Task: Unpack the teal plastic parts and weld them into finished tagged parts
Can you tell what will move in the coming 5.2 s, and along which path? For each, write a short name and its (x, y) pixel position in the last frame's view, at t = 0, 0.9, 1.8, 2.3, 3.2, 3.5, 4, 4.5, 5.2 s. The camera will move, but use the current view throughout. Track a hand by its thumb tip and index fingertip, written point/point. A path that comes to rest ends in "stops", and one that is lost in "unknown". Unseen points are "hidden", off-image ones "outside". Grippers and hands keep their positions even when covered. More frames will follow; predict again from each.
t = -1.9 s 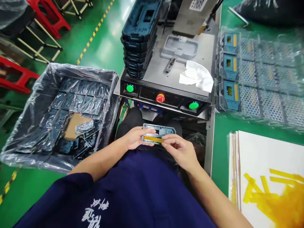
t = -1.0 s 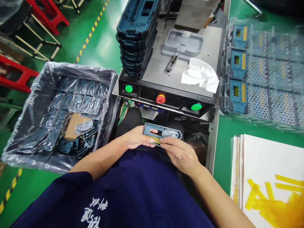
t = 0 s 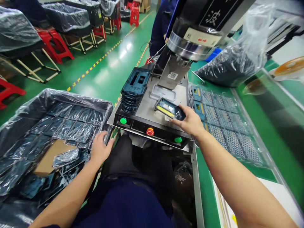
teal plastic housing: (170, 110) (163, 91) (165, 92) (165, 92) (163, 92) stops
yellow plastic strip: (165, 112) (161, 92) (161, 94) (161, 94) (161, 91) (164, 93) (164, 93) hidden hidden
left hand: (112, 139)/(108, 133) (103, 143)/(98, 138) (109, 140)/(103, 131) (130, 135)/(126, 121) (121, 138)/(114, 126) (126, 135)/(120, 122) (132, 136)/(129, 123) (130, 137)/(123, 126) (106, 135)/(97, 131)
right hand: (170, 120)/(177, 105) (164, 94)/(164, 90) (167, 131)/(165, 128) (180, 137)/(178, 135) (158, 97)/(163, 93) (169, 127)/(167, 124) (178, 139)/(174, 141) (177, 141)/(177, 149) (176, 140)/(176, 148)

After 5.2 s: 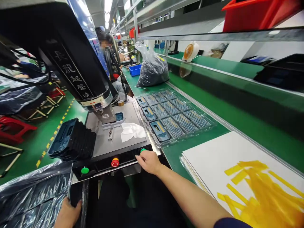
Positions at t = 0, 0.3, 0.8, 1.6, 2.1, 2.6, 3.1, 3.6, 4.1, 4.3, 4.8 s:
teal plastic housing: (118, 117) (118, 117) (114, 118) (114, 119) (117, 176) (121, 196) (124, 193) (123, 193) (117, 192) (113, 194) (169, 126)
yellow plastic strip: hidden hidden (110, 121) (108, 123) (113, 150) (120, 191) (120, 188) (117, 188) (111, 187) (108, 188) (169, 123)
right hand: (137, 155)/(143, 162) (135, 155)/(140, 161) (117, 125)/(119, 122) (112, 125)/(114, 125) (122, 181)/(124, 182) (125, 190)/(125, 186) (125, 181)/(121, 183) (125, 181)/(121, 183) (122, 195)/(117, 181) (125, 211)/(116, 183) (168, 134)/(176, 125)

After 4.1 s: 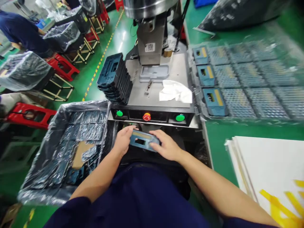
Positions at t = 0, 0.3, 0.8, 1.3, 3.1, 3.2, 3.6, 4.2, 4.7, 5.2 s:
teal plastic housing: (144, 140) (142, 140) (241, 98) (239, 102) stops
yellow plastic strip: (143, 135) (139, 135) (250, 92) (244, 99) stops
teal plastic housing: (110, 70) (110, 70) (110, 70) (110, 70) (110, 70) (110, 70) (110, 71) (99, 77) (159, 159) (153, 149)
yellow plastic strip: hidden hidden hidden hidden hidden (228, 130) (173, 139) (173, 131) (162, 132) (167, 129)
left hand: (134, 127)/(135, 127) (132, 127)/(132, 126) (114, 129)/(112, 127) (114, 131)/(112, 128) (102, 111)/(101, 109) (97, 104)/(95, 101) (120, 79)/(105, 68) (92, 105)/(89, 86) (153, 177)/(157, 150) (156, 149)/(155, 144)
right hand: (150, 144)/(147, 133) (152, 155)/(148, 134) (235, 108)/(259, 99) (237, 109)/(250, 108) unknown

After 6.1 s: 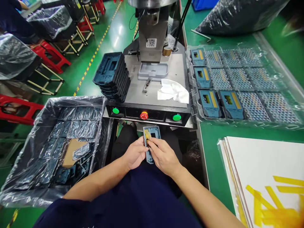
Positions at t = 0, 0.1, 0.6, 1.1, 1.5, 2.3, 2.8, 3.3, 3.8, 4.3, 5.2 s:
teal plastic housing: (152, 142) (151, 142) (150, 142) (152, 143) (151, 142) (149, 142) (146, 139) (160, 107) (158, 73) (154, 69) (151, 69)
yellow plastic strip: (148, 137) (147, 137) (148, 138) (148, 138) (147, 137) (144, 139) (142, 139) (154, 110) (155, 77) (151, 71) (147, 72)
left hand: (151, 150)/(153, 138) (150, 151)/(151, 137) (150, 150)/(152, 137) (152, 152)/(153, 138) (149, 156)/(152, 139) (147, 154)/(150, 138) (146, 142)/(148, 132) (125, 131)/(123, 125) (108, 132)/(102, 128) stops
right hand: (152, 149)/(146, 141) (151, 150)/(145, 141) (154, 148)/(149, 145) (153, 149)/(148, 147) (149, 152)/(144, 149) (151, 151)/(144, 147) (144, 156)/(150, 137) (163, 120)/(163, 99) (164, 80)/(160, 67) (159, 74)/(158, 69) (150, 76)/(151, 74)

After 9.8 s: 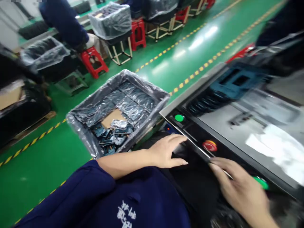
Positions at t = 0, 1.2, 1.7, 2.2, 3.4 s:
left hand: (188, 165)/(188, 141) (195, 170)/(191, 148) (194, 154)/(189, 153) (194, 156)/(191, 154) (188, 154)/(186, 154)
right hand: (208, 168)/(204, 168) (203, 174)/(194, 166) (207, 173)/(197, 167) (208, 173)/(198, 167) (205, 174)/(195, 166)

